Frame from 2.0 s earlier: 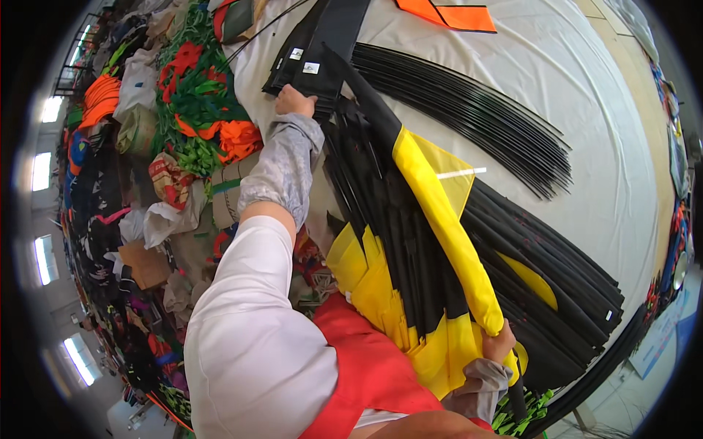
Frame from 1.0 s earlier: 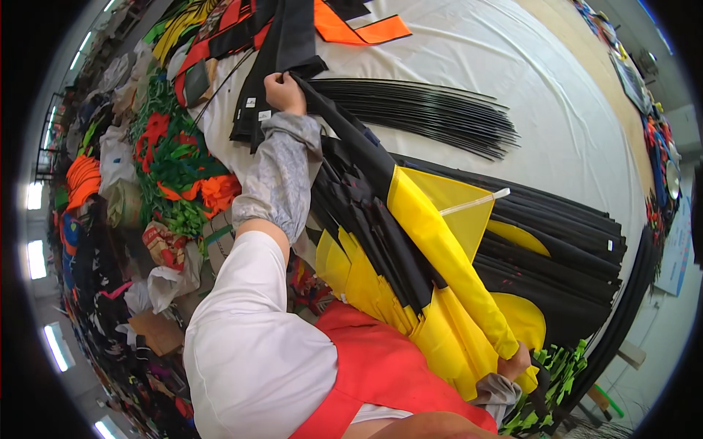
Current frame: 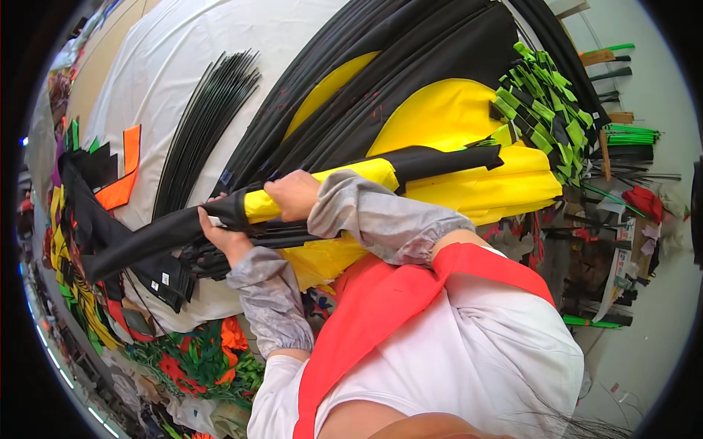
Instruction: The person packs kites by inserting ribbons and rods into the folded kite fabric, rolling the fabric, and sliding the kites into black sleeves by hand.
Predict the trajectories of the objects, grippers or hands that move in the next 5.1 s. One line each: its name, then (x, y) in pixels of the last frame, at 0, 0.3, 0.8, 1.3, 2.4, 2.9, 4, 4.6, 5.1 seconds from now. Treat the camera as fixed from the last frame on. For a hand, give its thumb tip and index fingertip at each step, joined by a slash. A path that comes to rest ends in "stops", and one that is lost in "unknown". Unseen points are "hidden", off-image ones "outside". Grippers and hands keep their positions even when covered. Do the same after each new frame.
yellow and black kite: (308, 192) (318, 197) (327, 179) hidden hidden hidden hidden hidden hidden
black kite sleeve: (148, 239) (150, 225) (136, 112) (321, 66) (344, 99) (340, 105) (578, 70) hidden hidden
yellow and black kite: (428, 126) (428, 126) (428, 126) (428, 126) (428, 126) (428, 126) (443, 158) (444, 168) (426, 170)
green and black ribbon: (483, 143) (483, 143) (483, 143) (483, 143) (483, 143) (483, 143) (483, 143) (483, 143) (450, 126)
left hand: (197, 209)/(209, 195) (238, 194)/(233, 186) (285, 151)/(289, 140) (426, 166)/(427, 155) (407, 202)/(406, 195) (398, 204)/(399, 198) (399, 194)/(408, 177) (380, 208)/(386, 186) (401, 214)/(403, 207)
right hand: (287, 215)/(281, 200) (308, 210)/(308, 192) (402, 233)/(400, 202) (421, 190)/(424, 185) (435, 207)/(436, 193) (427, 191)/(426, 184) (513, 133)/(506, 114) (520, 118)/(526, 96) (435, 149)/(420, 135)

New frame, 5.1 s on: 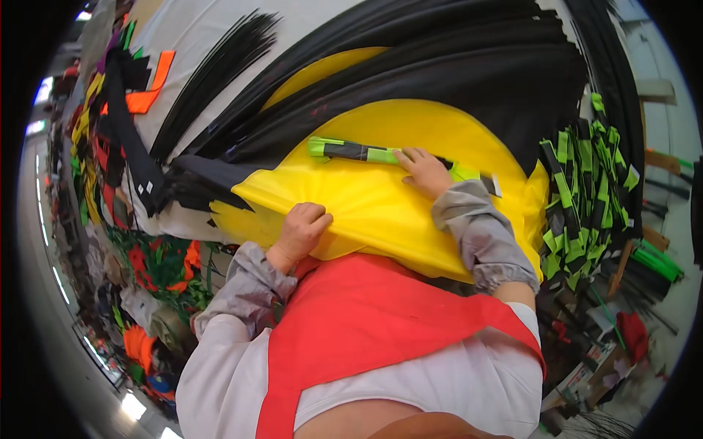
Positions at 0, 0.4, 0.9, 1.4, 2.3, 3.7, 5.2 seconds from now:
yellow and black kite: (379, 192) (184, 211) (233, 166) (202, 162) (221, 165) (298, 150) (153, 220)
green and black ribbon: (401, 158) (311, 211) hidden hidden hidden hidden hidden
thin black rod: hidden hidden hidden hidden (221, 101) (349, 168) hidden
left hand: (323, 225)/(328, 219) (268, 223)/(268, 217) (289, 180)/(289, 182) (262, 179)/(262, 176) (323, 221)/(320, 201) (313, 180)/(312, 172) (256, 190)/(265, 182)
right hand: (407, 174)/(394, 154) (342, 171)/(330, 156) (341, 129)/(336, 118) (321, 141)/(311, 136) (250, 77)/(249, 72) (395, 174)/(388, 166) (311, 229)/(311, 203)

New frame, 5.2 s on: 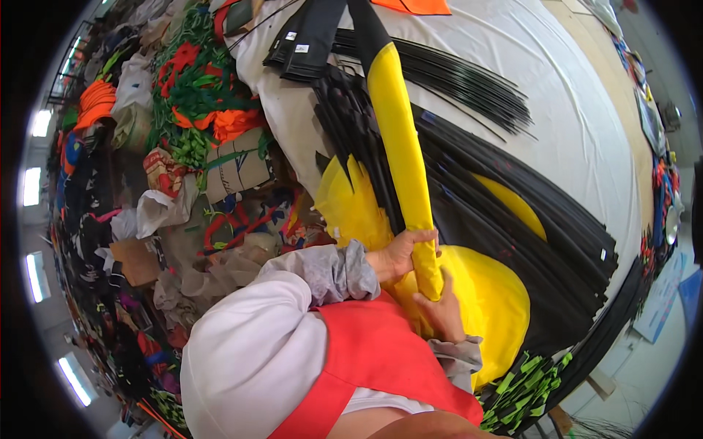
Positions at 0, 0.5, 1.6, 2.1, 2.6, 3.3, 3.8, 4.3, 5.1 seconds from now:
yellow and black kite: (406, 176) (411, 171) (405, 211) (418, 262) (428, 324) hidden hidden hidden hidden
black kite sleeve: (316, 31) (320, 25) (362, 9) (450, 150) (543, 280) (533, 346) (510, 334) (513, 331) (542, 424)
yellow and black kite: (478, 291) (478, 291) (478, 291) (478, 291) (478, 291) (478, 291) (478, 291) (478, 291) (472, 314)
left hand: (432, 234)/(436, 232) (306, 78)/(289, 74) (380, 96)/(372, 66) (398, 220)/(404, 193) (464, 303)/(473, 289) (441, 335)/(451, 332) (410, 318)/(412, 320) (427, 312)/(426, 310) (420, 321)/(420, 317)
right hand: (418, 292)/(433, 275) (419, 304)/(427, 294) (407, 360)/(413, 345) (406, 249)/(409, 238) (421, 327)/(435, 310) (425, 330)/(420, 336) (423, 323)/(417, 323) (429, 324)/(429, 327) (500, 422)/(509, 424)

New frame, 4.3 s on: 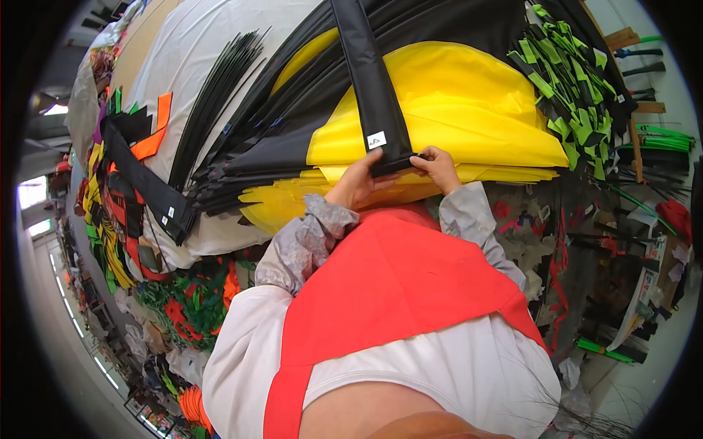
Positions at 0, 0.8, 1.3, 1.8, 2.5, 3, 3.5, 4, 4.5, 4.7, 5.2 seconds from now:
black kite sleeve: (368, 71) (570, 44) hidden hidden hidden hidden hidden hidden hidden hidden hidden
yellow and black kite: (434, 104) (440, 107) (437, 113) (420, 121) (345, 154) (334, 144) (346, 178) (346, 176) (363, 147) (366, 138) (363, 139)
green and black ribbon: hidden hidden (543, 100) (439, 84) hidden hidden hidden hidden hidden hidden hidden
thin black rod: (216, 111) (216, 111) (216, 111) (216, 111) (216, 111) (216, 111) (216, 111) (224, 99) (330, 142) (338, 125) hidden
left hand: (386, 161)/(390, 161) (385, 172)/(388, 170) (405, 169)/(405, 161) (399, 161)/(403, 154) (298, 168)/(298, 164) (310, 184)/(301, 168) (346, 180)/(338, 163) (348, 180)/(334, 160) (337, 160)/(336, 144) (332, 150)/(326, 147) (331, 126)/(319, 122)
right hand: (410, 161)/(416, 161) (583, 101)/(589, 91) (549, 116)/(556, 110) (458, 82)/(450, 78) (324, 106)/(313, 98) (331, 135)/(324, 132) (253, 100)/(248, 94) (265, 77)/(269, 75) (409, 111)/(413, 110) (400, 100)/(403, 101) (391, 115)/(386, 114)

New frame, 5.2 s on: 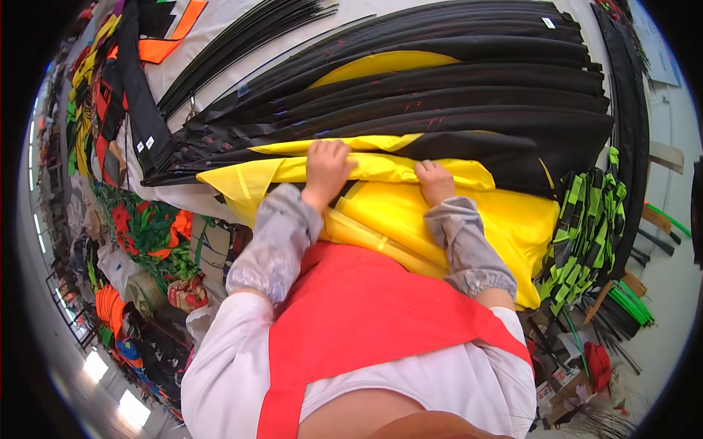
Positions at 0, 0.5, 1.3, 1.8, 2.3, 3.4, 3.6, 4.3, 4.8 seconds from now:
yellow and black kite: (379, 167) (341, 162) (305, 147) (327, 163) (323, 199) (406, 240) (416, 255) hidden hidden
black kite sleeve: (137, 93) (137, 93) (143, 129) (116, 115) (118, 119) (334, 59) (406, 66) (424, 160) (416, 144)
left hand: (359, 162)/(349, 151) (373, 151)/(355, 156) (168, 163)/(165, 173) (133, 140)/(128, 135) (212, 137)/(188, 129) (416, 228)/(420, 204) (438, 223)/(443, 209) (385, 256)/(395, 250) (390, 234)/(393, 224)
right hand: (422, 176)/(419, 171) (405, 172)/(402, 152) (385, 217)/(392, 198) (431, 252)/(444, 242) (414, 308)/(410, 280) (397, 271)/(405, 261) (397, 285)/(411, 278) (398, 248)/(397, 246) (408, 246)/(414, 246)

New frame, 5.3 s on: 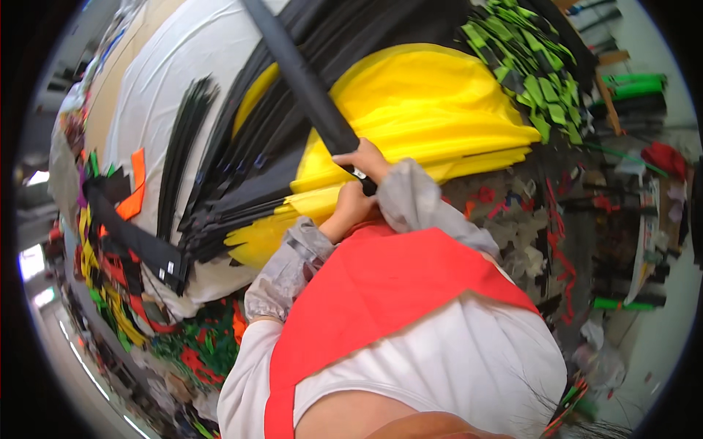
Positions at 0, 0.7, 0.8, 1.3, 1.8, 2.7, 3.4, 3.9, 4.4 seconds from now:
black kite sleeve: (302, 79) (553, 20) hidden hidden hidden hidden hidden hidden hidden
yellow and black kite: (401, 110) (405, 119) (399, 120) (397, 121) (390, 131) (332, 145) (313, 157) (311, 180) (318, 161)
thin black rod: (216, 139) (216, 139) (216, 139) (216, 139) (216, 139) (216, 139) (216, 139) (217, 146) (264, 144)
left hand: (375, 195)/(369, 194) (364, 186)/(362, 186) (364, 193)/(363, 194) (368, 203)/(362, 199) (331, 214)/(324, 209) (279, 169)/(280, 171) (288, 201)/(276, 189) (309, 181)/(299, 165) (298, 177)/(290, 160)
right hand: (340, 156)/(351, 146) (527, 51)/(533, 48) (496, 73)/(499, 67) (501, 78)/(504, 80) (507, 78)/(513, 76) (323, 97)/(308, 83) (312, 156)/(303, 154) (220, 133)/(216, 130) (289, 106)/(288, 104)

